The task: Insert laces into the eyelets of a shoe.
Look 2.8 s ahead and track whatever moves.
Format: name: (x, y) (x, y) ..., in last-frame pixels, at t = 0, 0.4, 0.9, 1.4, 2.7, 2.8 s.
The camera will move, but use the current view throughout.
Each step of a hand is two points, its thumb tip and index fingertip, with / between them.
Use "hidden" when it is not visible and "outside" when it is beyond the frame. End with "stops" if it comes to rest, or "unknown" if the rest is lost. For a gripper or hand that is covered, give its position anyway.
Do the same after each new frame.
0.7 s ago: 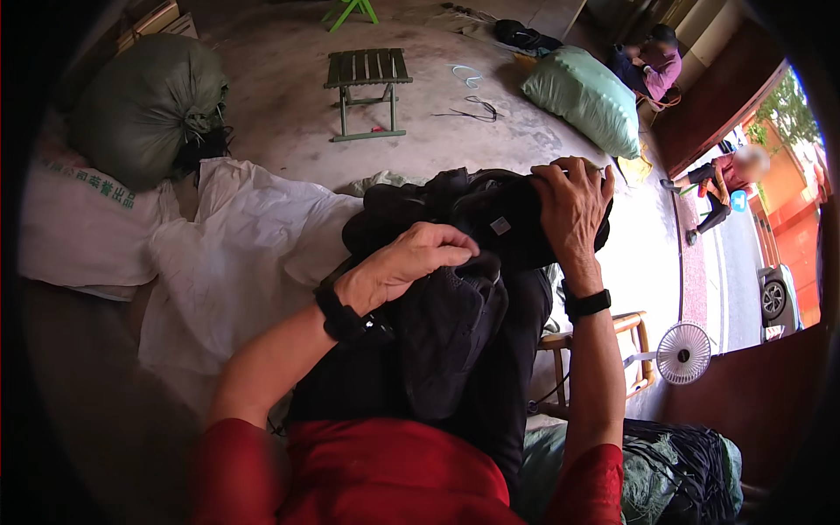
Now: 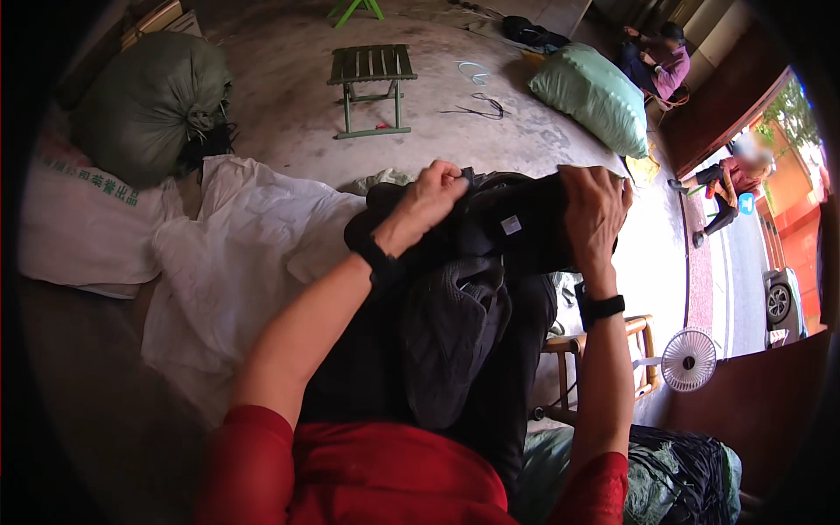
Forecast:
black shoe upper with white label: (530, 220) (542, 232) (558, 230) stops
left hand: (467, 187)/(458, 180) (474, 271)/(445, 258) (455, 257)/(465, 249) (476, 282)/(463, 231) (363, 325)/(380, 313) (352, 303)/(372, 292)
right hand: (569, 181)/(566, 175) (591, 221)/(589, 217) (508, 290)/(504, 269) (543, 305)/(531, 287) (560, 393)/(556, 385) (567, 393)/(562, 384)

